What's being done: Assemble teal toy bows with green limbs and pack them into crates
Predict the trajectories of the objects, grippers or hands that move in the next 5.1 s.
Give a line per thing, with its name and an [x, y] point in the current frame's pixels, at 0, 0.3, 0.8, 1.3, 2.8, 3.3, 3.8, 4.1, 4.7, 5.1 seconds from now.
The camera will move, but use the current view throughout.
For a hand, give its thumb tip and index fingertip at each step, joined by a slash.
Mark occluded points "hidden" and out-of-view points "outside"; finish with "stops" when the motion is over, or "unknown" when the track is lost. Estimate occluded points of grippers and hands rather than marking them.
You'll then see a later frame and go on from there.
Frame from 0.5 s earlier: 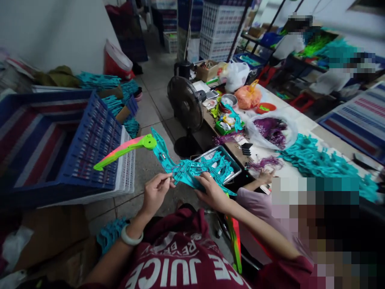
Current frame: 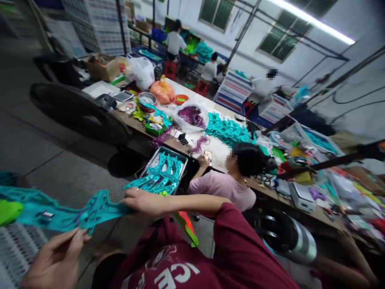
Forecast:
teal toy bow with green limbs: [93, 212] [55, 207] outside outside outside outside outside outside outside outside
right hand: [126, 220]/[123, 207] [86, 216]/[88, 203] outside outside outside outside outside outside outside outside

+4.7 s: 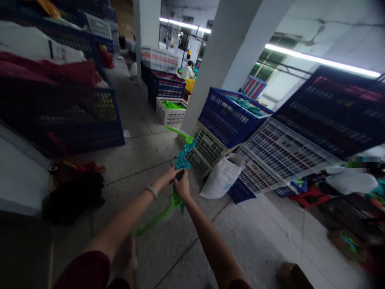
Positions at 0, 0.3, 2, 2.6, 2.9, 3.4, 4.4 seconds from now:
teal toy bow with green limbs: [182, 165] [153, 152] [151, 91] [153, 80] [150, 80] [148, 77] [145, 75]
left hand: [184, 164]/[185, 168] [155, 157]/[151, 159] [152, 90]/[153, 92] [154, 80]/[155, 82] [151, 78]/[152, 82] [148, 73]/[150, 79] [147, 73]/[147, 78]
right hand: [175, 178]/[180, 168] [165, 150]/[161, 149] [154, 89]/[154, 90] [155, 79]/[155, 80] [151, 82]/[152, 81] [150, 76]/[149, 77] [151, 76]/[148, 76]

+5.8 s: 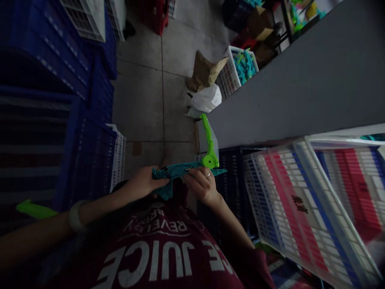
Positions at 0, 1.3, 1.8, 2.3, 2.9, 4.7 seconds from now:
teal toy bow with green limbs: [162, 178] [164, 178] [157, 180] [149, 152] [176, 109] outside
left hand: [172, 179]/[163, 181] [167, 182]/[160, 183] [162, 180]/[153, 182] [158, 150]/[148, 153] [190, 106]/[180, 116] outside
right hand: [187, 179]/[184, 178] [177, 173]/[179, 176] [186, 174]/[183, 170] [209, 135]/[208, 131] [196, 128]/[192, 118] unknown

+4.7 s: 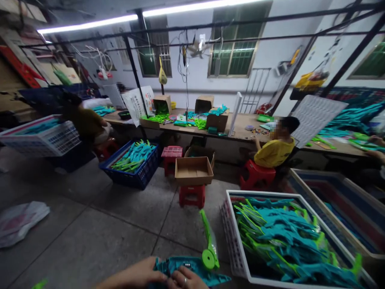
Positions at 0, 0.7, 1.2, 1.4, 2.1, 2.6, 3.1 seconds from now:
teal toy bow with green limbs: [162, 268] [131, 171] [131, 147] [137, 140] [145, 131] [143, 124] [143, 124]
left hand: [164, 284]/[161, 282] [135, 170]/[132, 174] [134, 145]/[132, 149] [139, 140]/[136, 143] [147, 130]/[145, 132] [143, 124]/[143, 126] [144, 123]/[143, 126]

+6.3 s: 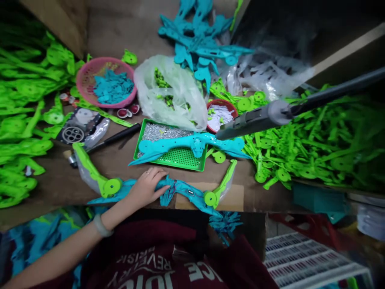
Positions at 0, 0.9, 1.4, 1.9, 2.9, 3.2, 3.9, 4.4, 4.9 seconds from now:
teal toy bow with green limbs: [167, 190] [166, 199] stops
teal bow cover shell: [194, 144] [194, 144] [194, 144] [175, 143] [165, 185] [163, 183] [168, 186] [167, 187] [166, 189]
left hand: [168, 185]/[168, 175] [188, 206]/[193, 198] [197, 199]/[201, 191] [164, 222]/[169, 217] [92, 225]/[74, 229] [107, 219]/[91, 219] [110, 216]/[90, 214] [111, 218]/[91, 214] [109, 219]/[94, 210]

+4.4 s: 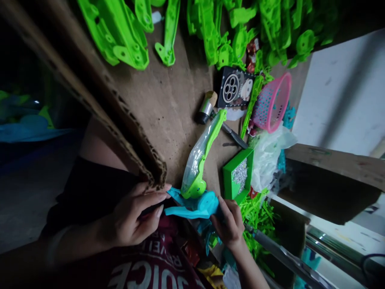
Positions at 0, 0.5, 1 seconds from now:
teal bow cover shell: [214, 209] [217, 212] [226, 233]
left hand: [156, 206]/[166, 195] [157, 207]/[167, 189] [184, 210]/[188, 208]
right hand: [213, 212]/[220, 198] [215, 214]/[222, 203] [217, 226]/[221, 205]

